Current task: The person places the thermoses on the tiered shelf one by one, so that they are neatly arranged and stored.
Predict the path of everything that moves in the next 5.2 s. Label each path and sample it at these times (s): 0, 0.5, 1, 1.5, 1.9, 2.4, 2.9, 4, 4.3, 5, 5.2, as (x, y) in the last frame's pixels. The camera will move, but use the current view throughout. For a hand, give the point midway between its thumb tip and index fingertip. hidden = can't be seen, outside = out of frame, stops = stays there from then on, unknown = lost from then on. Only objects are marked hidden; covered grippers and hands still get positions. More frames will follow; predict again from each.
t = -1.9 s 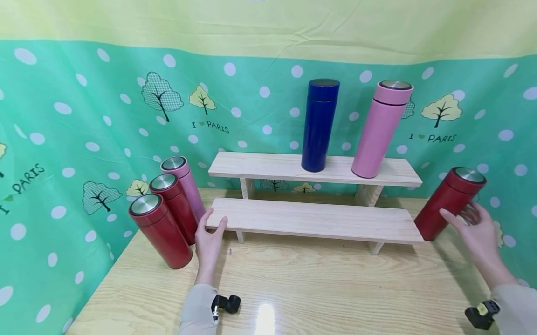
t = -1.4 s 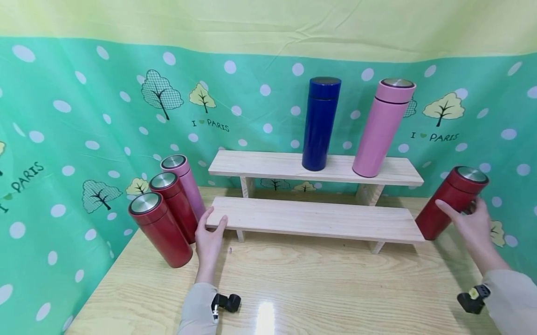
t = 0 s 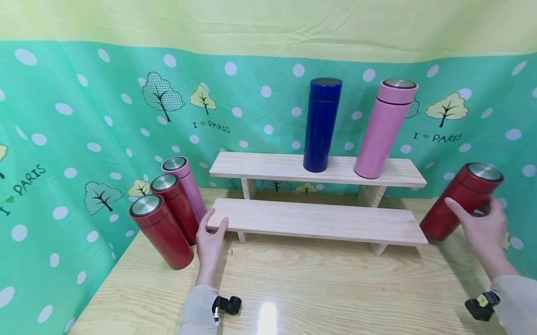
red thermos with silver lid: (460, 201) (473, 199) (484, 202) (483, 203) (471, 202) (446, 204) (419, 203) (361, 200) (344, 189) (307, 169) (299, 164)
right hand: (466, 196) (484, 194) (494, 193) (496, 194) (479, 195) (455, 195) (427, 194) (364, 189) (347, 178) (308, 158) (300, 154)

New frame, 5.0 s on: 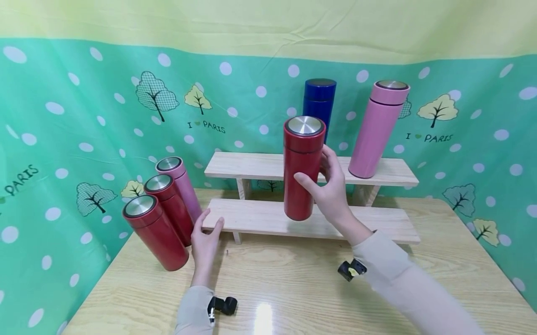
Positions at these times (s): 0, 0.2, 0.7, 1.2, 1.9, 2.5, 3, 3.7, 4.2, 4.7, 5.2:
red thermos with silver lid: (302, 168) (295, 163) (281, 151) (272, 136) (266, 120) (267, 123) (266, 124) stops
right hand: (303, 158) (295, 154) (282, 141) (272, 126) (263, 108) (265, 110) (263, 110) (261, 111) (274, 122) (286, 146) (318, 168)

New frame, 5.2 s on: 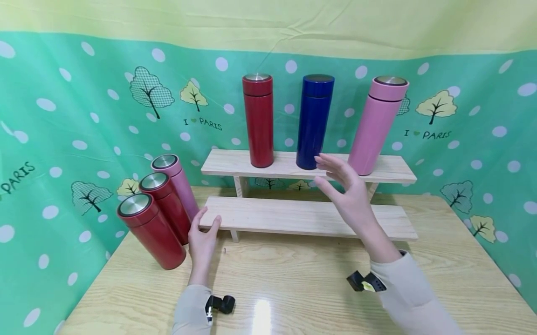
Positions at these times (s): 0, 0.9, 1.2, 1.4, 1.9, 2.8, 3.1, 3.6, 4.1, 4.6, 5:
left hand: (208, 213) (208, 212) (208, 212) (208, 212) (208, 212) (208, 212) (207, 211) (206, 212) (199, 229) (176, 251) (146, 255)
right hand: (316, 166) (380, 196) (394, 204) (403, 208) (415, 215) (404, 220) stops

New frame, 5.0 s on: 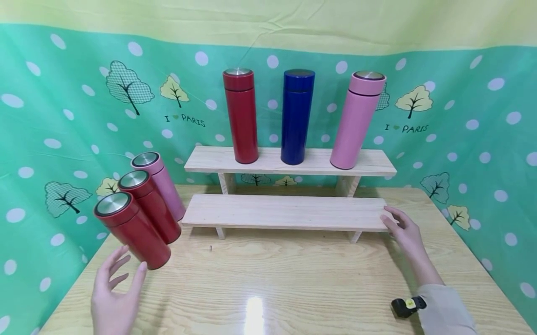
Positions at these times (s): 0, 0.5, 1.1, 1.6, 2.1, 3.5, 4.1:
red thermos with silver lid: (134, 232) (134, 232) (134, 232) (133, 231) (133, 231) (166, 209) (210, 189)
left hand: (127, 256) (117, 246) (123, 233) (129, 229) (131, 228) (169, 209) (211, 190)

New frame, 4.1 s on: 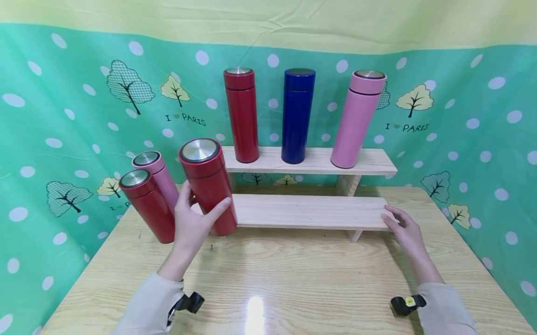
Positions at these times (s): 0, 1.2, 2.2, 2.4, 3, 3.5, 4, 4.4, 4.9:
red thermos with silver lid: (211, 188) (283, 174) (339, 180) (348, 182) (356, 181) (354, 178) stops
left hand: (212, 189) (284, 172) (338, 179) (347, 181) (356, 180) (354, 177) (354, 176) (354, 174) (339, 176)

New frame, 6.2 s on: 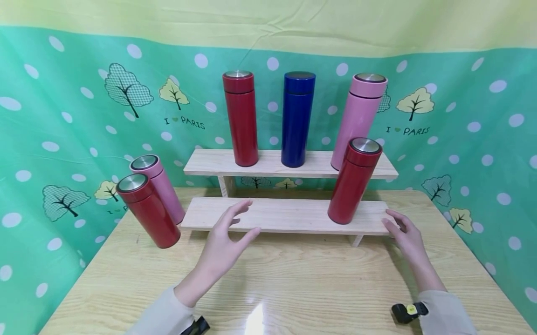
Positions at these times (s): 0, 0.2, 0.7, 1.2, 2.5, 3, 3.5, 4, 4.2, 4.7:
left hand: (252, 216) (237, 219) (202, 234) (165, 237) (125, 218) (136, 212) (145, 213) stops

